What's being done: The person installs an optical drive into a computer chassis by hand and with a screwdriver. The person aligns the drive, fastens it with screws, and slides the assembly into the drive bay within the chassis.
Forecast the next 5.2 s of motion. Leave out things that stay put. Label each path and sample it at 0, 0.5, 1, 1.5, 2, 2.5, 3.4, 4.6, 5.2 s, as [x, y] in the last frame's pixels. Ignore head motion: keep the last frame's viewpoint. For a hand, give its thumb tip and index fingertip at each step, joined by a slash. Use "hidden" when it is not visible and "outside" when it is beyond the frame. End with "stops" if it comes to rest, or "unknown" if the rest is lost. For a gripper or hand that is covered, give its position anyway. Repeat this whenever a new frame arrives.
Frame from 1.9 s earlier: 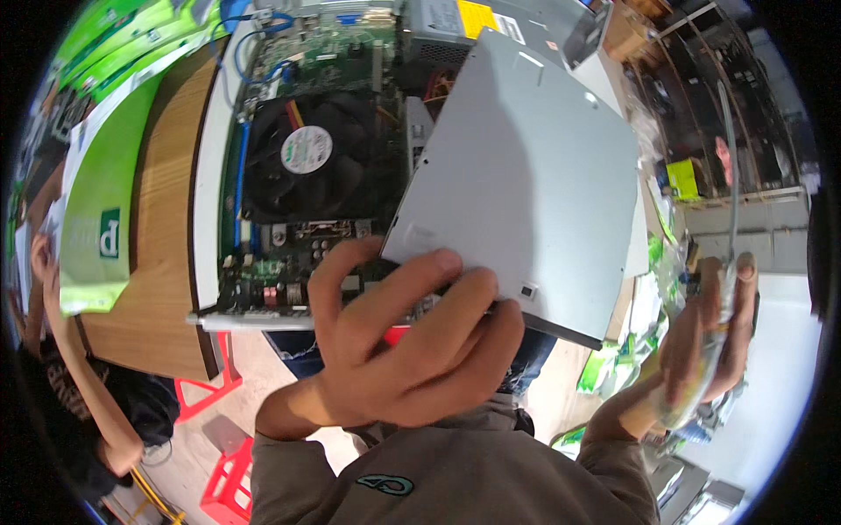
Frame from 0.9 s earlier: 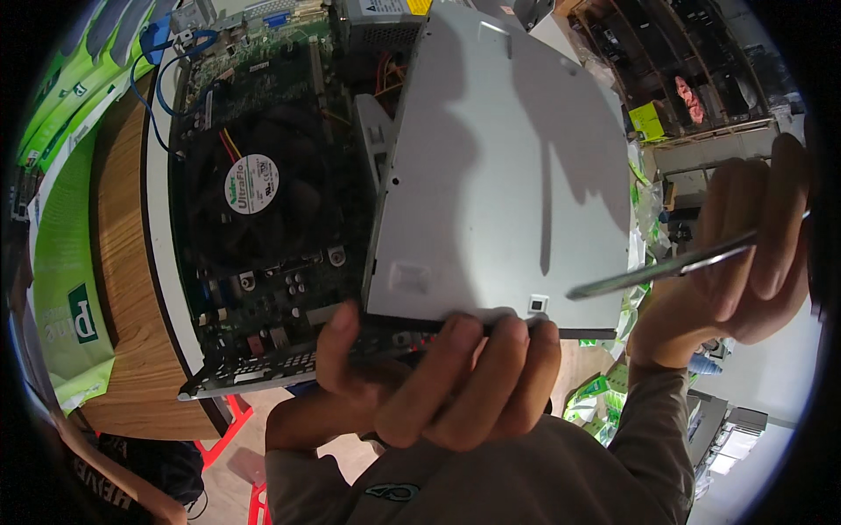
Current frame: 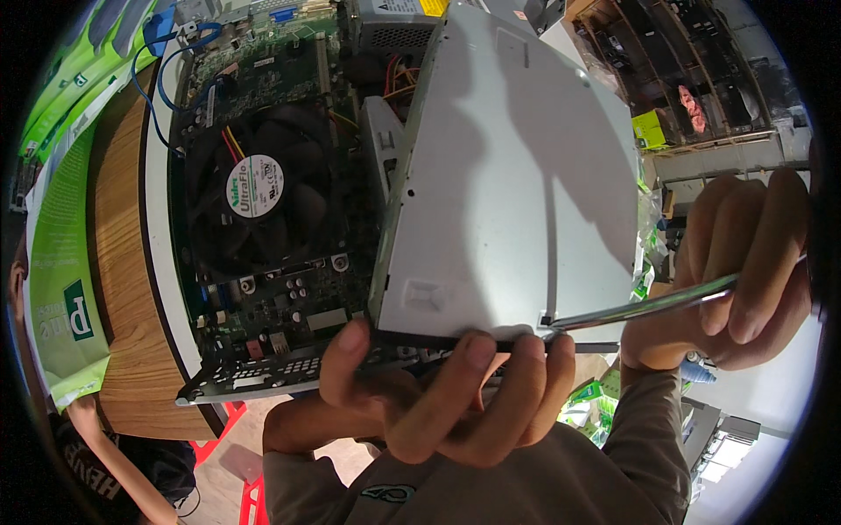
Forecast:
silver optical drive: [510, 190] [507, 191] [511, 190] [520, 193] [515, 200] [514, 206] [521, 208] [534, 204] [531, 203]
long screwdriver with plastic-wrapped handle: [723, 285] [718, 273] [696, 268] [654, 279] [639, 262] [714, 272] [669, 312] [660, 309] [660, 311]
left hand: [530, 349]/[544, 343] [529, 362]/[537, 342] [517, 355]/[538, 363] [520, 354]/[546, 357] [533, 361]/[561, 341] [541, 384]/[570, 361] [536, 369]/[555, 360] [565, 385]/[582, 377] [567, 388]/[579, 371]
right hand: [801, 270]/[796, 279] [795, 263]/[792, 274] [753, 271]/[778, 249] unknown

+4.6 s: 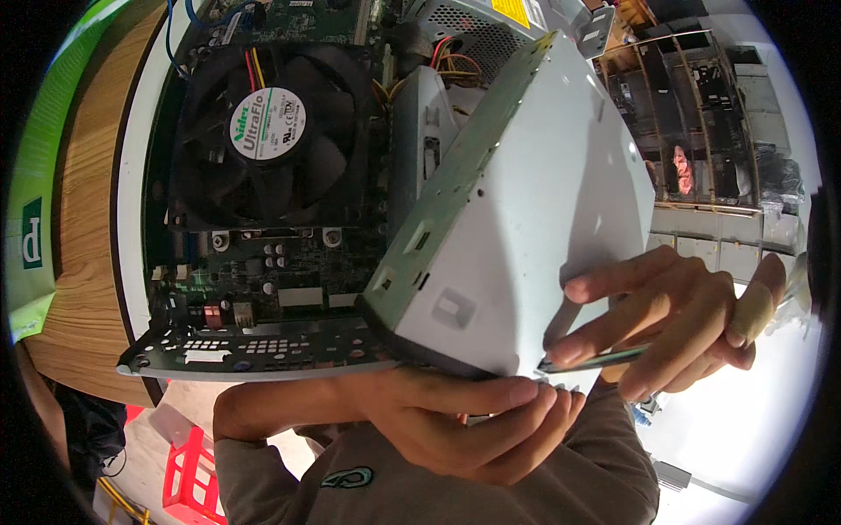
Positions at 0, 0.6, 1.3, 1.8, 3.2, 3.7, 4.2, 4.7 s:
silver optical drive: [539, 223] [536, 221] [542, 222] [537, 220] [537, 223] [534, 218] [537, 202] [568, 220]
long screwdriver with plastic-wrapped handle: [657, 348] [656, 350] [681, 389] [699, 357] [680, 387] [695, 393] [725, 330] [702, 293]
left hand: [534, 406]/[555, 401] [536, 409]/[554, 394] [524, 399]/[547, 403] [515, 401]/[550, 400] [493, 377]/[515, 389] [499, 389]/[526, 383] [490, 371]/[521, 368] [500, 359]/[445, 291]
right hand: [718, 366]/[711, 341] [745, 355]/[711, 338] [723, 421]/[691, 417] [717, 386]/[694, 367] [742, 393]/[630, 416] [709, 453]/[605, 425] [746, 341]/[732, 291] [726, 300]/[708, 277]

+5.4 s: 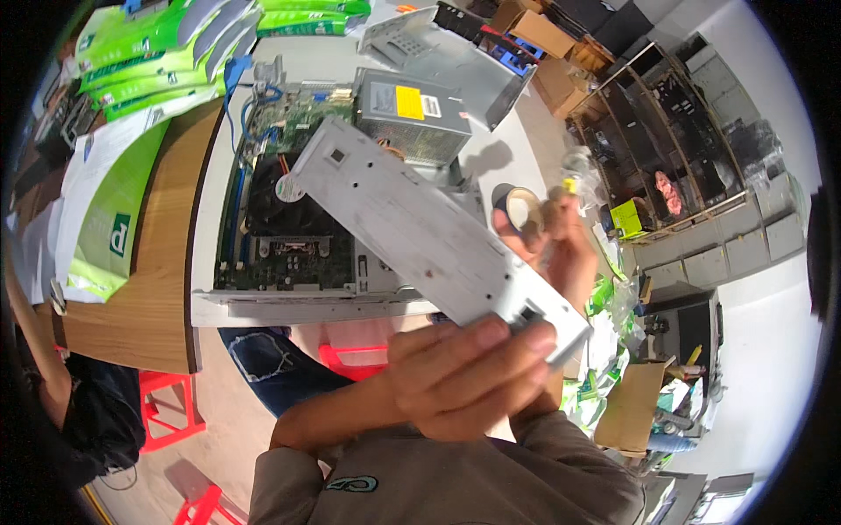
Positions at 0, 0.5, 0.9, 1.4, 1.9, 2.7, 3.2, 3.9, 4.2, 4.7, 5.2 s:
silver optical drive: [434, 236] [463, 195] [483, 189] [473, 189] [457, 167] [454, 163] [453, 163] [450, 187] [450, 200] [447, 191] [453, 211]
long screwdriver with plastic-wrapped handle: [562, 210] [569, 234] [554, 253] [657, 224] [613, 137] [605, 117] [607, 127] [580, 71] [549, 67] [536, 64] [536, 62]
left hand: [532, 360]/[545, 368] [519, 335]/[538, 345] [526, 321]/[429, 215] [519, 319]/[462, 231] [505, 287]/[426, 180] [499, 276]/[428, 176] [489, 276]/[416, 171] [475, 263]/[394, 172] [465, 259]/[391, 165] [454, 258]/[372, 156] [454, 287]/[359, 146]
right hand: [582, 204]/[566, 203] [578, 244]/[557, 242] [569, 268]/[538, 262] [733, 226]/[673, 199] [698, 110]/[623, 85] [682, 70]/[604, 61] [678, 79]/[605, 71] [626, 26]/[566, 36] [593, 12]/[538, 27] [575, 8]/[516, 28] [578, 12]/[516, 29]

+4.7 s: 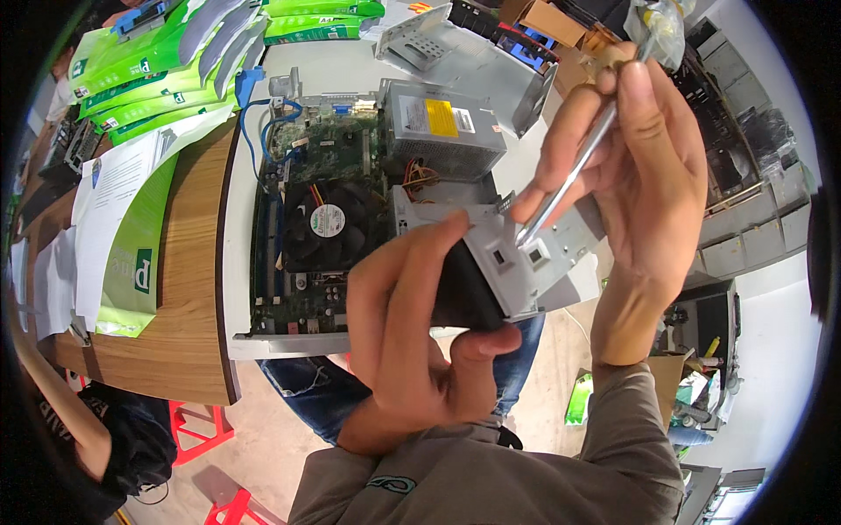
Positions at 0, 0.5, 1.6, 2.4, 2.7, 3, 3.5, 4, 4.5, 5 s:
silver optical drive: [519, 262] [514, 266] [510, 266] [478, 275] [477, 278] [480, 274] [592, 325] [549, 305] [520, 254] [496, 247]
long screwdriver with plastic-wrapped handle: [607, 118] [604, 113] [617, 119] [680, 286] [632, 296] [616, 282] [764, 281] [656, 359] [648, 338] [649, 334]
left hand: [525, 330]/[434, 216] [516, 342]/[420, 206] [486, 321]/[425, 237] [442, 359]/[454, 352] [424, 361]/[426, 359] [442, 362]/[459, 356] [586, 329]/[599, 244] [571, 288]/[548, 206] [556, 259]/[510, 183] [586, 261]/[533, 181]
right hand: [653, 60]/[586, 71] [654, 63]/[585, 72] [668, 72]/[605, 74] [712, 287]/[689, 259] [665, 289]/[640, 274] [649, 274]/[622, 263] [776, 300]/[778, 283] [673, 410]/[684, 363] [665, 392]/[682, 346] [669, 384]/[679, 337]

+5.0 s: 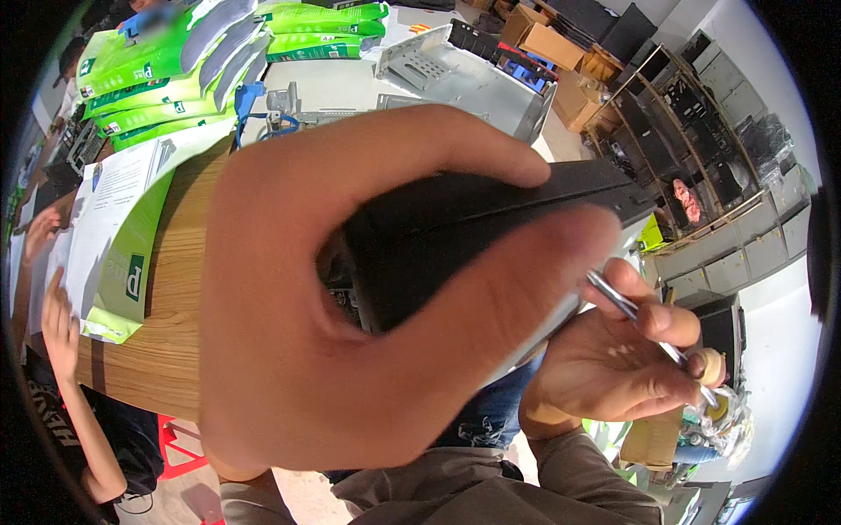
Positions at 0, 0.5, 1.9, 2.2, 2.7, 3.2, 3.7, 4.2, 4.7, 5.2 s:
silver optical drive: [493, 243] [479, 293] [449, 293] [459, 313] [431, 317] [418, 317] stops
long screwdriver with plastic-wrapped handle: [668, 348] [659, 336] [593, 203] [543, 192] [516, 234] [527, 310] [522, 279] [519, 310] [511, 270] [510, 278]
left hand: [604, 249]/[533, 171] [538, 237]/[528, 165] [409, 278]/[378, 209] [406, 296]/[380, 237] [401, 274]/[388, 231] [406, 282]/[385, 225] [405, 276]/[385, 220] [396, 277]/[385, 229] [404, 282]/[385, 227] [405, 253]/[382, 212]
right hand: [691, 401]/[701, 346] [684, 374]/[676, 343] [610, 196]/[565, 183] [551, 179]/[520, 191] [534, 231]/[510, 225] [547, 321]/[533, 278] [544, 276]/[525, 247] [515, 331]/[520, 295] [529, 256]/[512, 257] [517, 276]/[519, 252]

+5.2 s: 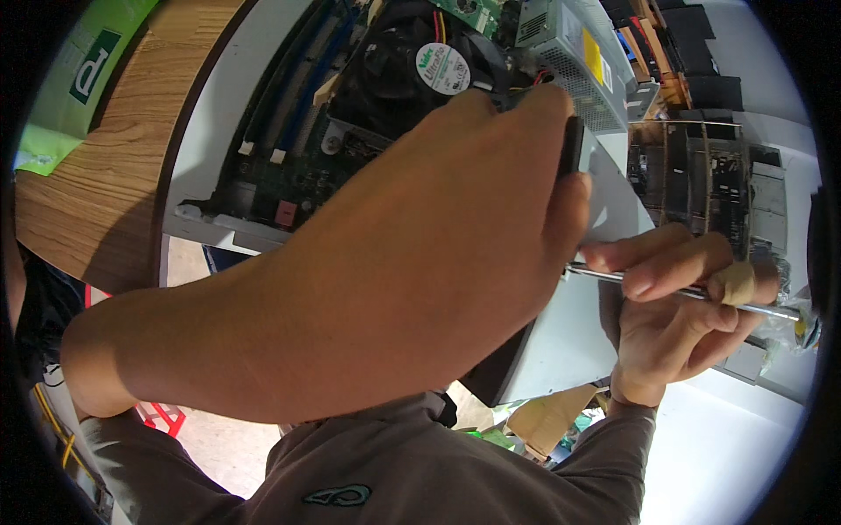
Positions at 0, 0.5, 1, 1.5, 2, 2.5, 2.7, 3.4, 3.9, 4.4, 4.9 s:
silver optical drive: [576, 276] [575, 277] [572, 283] [577, 299] [570, 292] [571, 321] [563, 307] [580, 287] [702, 324] [715, 283] [679, 350]
long screwdriver with plastic-wrapped handle: [703, 295] [705, 290] [713, 325] [679, 372] [697, 278] [695, 347] [712, 304] [681, 171] [773, 176] [749, 329] [721, 376]
left hand: [632, 191]/[595, 108] [606, 200]/[587, 120] [589, 198]/[582, 125] [554, 196]/[558, 133] [551, 186]/[539, 124] [582, 250]/[561, 173] [560, 238]/[521, 197] [463, 351]/[524, 363] [684, 347]/[761, 355] [708, 243]/[766, 179] [590, 387]/[723, 332]
right hand: [741, 316]/[705, 268] [743, 312]/[713, 265] [708, 394]/[690, 313] [679, 384]/[665, 355] [737, 314]/[701, 257] [699, 398]/[690, 311] [719, 330]/[696, 271] [714, 165]/[676, 156] [785, 186]/[777, 176] [758, 339]/[758, 320] [722, 391]/[729, 369]

